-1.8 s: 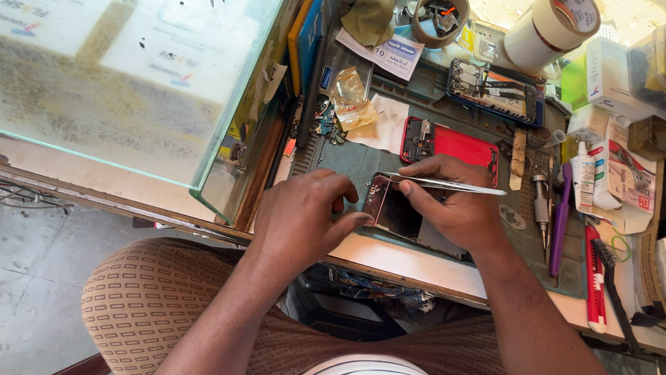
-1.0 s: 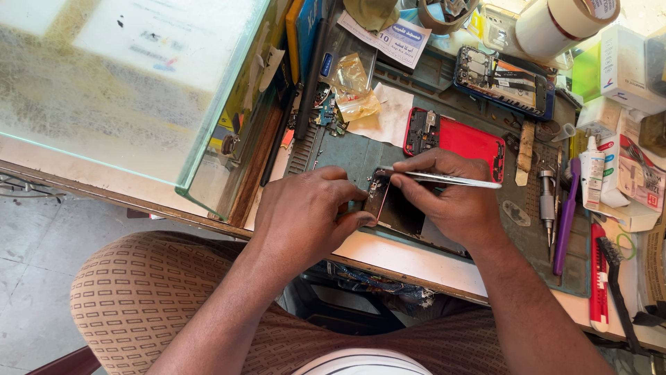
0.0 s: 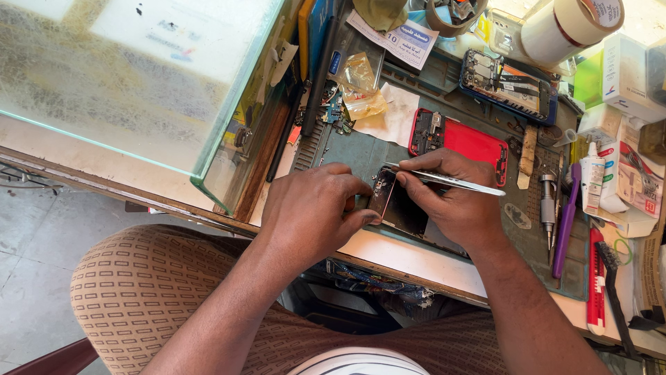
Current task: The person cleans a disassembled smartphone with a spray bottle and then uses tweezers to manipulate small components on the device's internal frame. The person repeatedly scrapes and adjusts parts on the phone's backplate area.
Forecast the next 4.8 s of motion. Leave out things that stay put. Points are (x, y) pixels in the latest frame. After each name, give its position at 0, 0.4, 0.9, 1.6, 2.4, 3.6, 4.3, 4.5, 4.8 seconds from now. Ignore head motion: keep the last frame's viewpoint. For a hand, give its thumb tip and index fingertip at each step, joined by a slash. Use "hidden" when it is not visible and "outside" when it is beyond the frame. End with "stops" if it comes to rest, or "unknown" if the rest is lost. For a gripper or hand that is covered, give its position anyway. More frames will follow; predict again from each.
silver metal tweezers: (445, 180) (445, 180) (454, 172) (478, 174) (488, 185) (482, 192) (508, 207) (524, 214) (542, 223)
left hand: (375, 221)/(360, 202) (375, 221)/(357, 204) (376, 219)/(356, 206) (385, 229)/(367, 187) (395, 240)/(376, 155) (398, 239)/(383, 158) (398, 240)/(386, 159) stops
right hand: (402, 178)/(406, 165) (401, 177)/(405, 165) (411, 169)/(414, 162) (435, 170)/(442, 154) (443, 181)/(447, 171) (441, 188)/(442, 181) (462, 199)/(464, 190) (476, 205)/(483, 197) (494, 213)/(499, 207)

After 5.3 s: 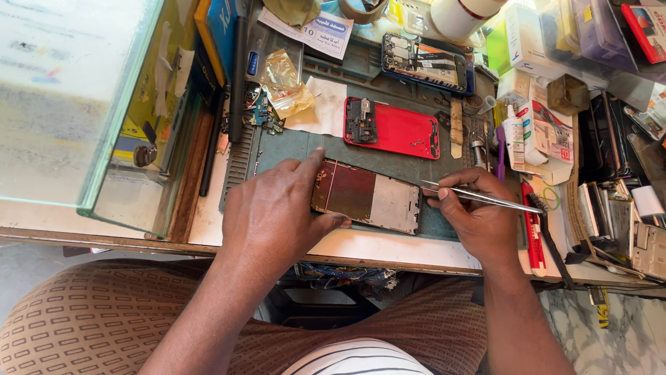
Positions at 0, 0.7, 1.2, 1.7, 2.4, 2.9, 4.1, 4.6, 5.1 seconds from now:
silver metal tweezers: (481, 198) (473, 196) (457, 190) (460, 187) (442, 177) (457, 183) (428, 174) (413, 169) (402, 167)
right hand: (441, 189)/(442, 184) (431, 194)/(434, 184) (421, 191)/(423, 179) (422, 190)/(426, 181) (399, 179)/(405, 173) (410, 183)/(416, 175) (383, 176)/(389, 168) (369, 174)/(372, 163) (362, 173)/(363, 163)

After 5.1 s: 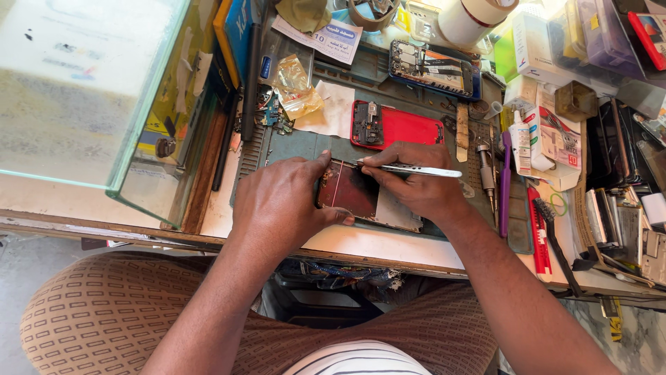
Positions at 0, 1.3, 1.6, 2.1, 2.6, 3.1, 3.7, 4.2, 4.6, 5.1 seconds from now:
silver metal tweezers: (406, 168) (423, 172) (415, 170) (421, 174) (433, 177) (452, 178) (453, 176) (423, 170) (434, 166) (438, 162)
right hand: (367, 174)/(369, 164) (382, 173)/(387, 165) (371, 172)/(378, 164) (377, 174)/(385, 167) (388, 176)/(395, 171) (403, 180)/(410, 173) (404, 180)/(410, 174) (378, 176)/(386, 169) (386, 173)/(394, 168) (389, 172)/(398, 167)

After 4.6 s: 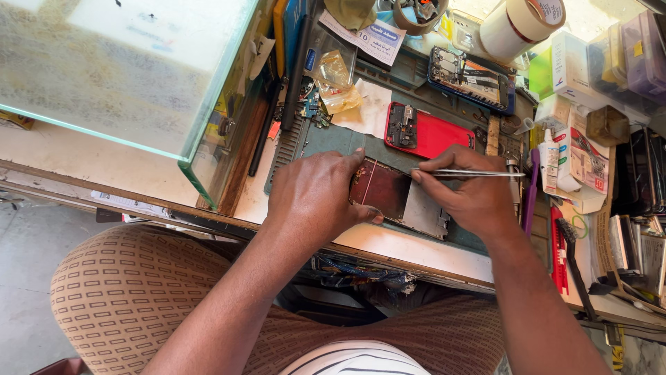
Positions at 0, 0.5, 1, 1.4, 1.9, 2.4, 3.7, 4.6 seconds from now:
silver metal tweezers: (467, 173) (472, 170) (475, 170) (476, 172) (505, 165) (428, 191) (439, 296) (459, 352)
right hand: (418, 175)/(426, 171) (420, 175)/(430, 171) (423, 176)/(432, 172) (423, 177)/(432, 171) (455, 154)/(451, 149) (402, 173)/(412, 166) (432, 292)/(427, 275) (433, 353)/(451, 343)

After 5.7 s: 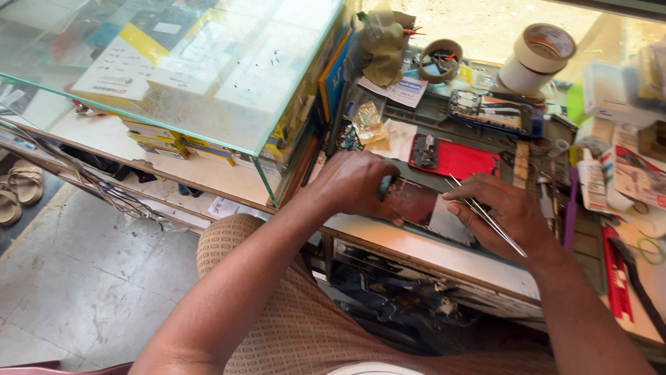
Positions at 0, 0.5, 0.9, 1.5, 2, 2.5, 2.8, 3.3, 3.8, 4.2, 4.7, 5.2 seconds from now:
silver metal tweezers: (486, 216) (475, 204) (465, 210) (479, 187) (484, 173) (468, 182) (467, 190) (465, 191) stops
left hand: (396, 225)/(392, 179) (395, 220)/(390, 176) (394, 222)/(404, 166) (390, 220)/(405, 170) (381, 215)/(395, 167) (379, 215)/(395, 165) (381, 211)/(393, 164) (381, 217)/(392, 170) stops
right hand: (452, 208)/(450, 197) (447, 199)/(442, 184) (438, 200)/(438, 180) (448, 181)/(445, 164) (456, 170)/(446, 166) (442, 180)/(431, 167) (442, 190)/(438, 181) (438, 195)/(435, 184) (437, 194)/(437, 185) (431, 193)/(433, 183) stops

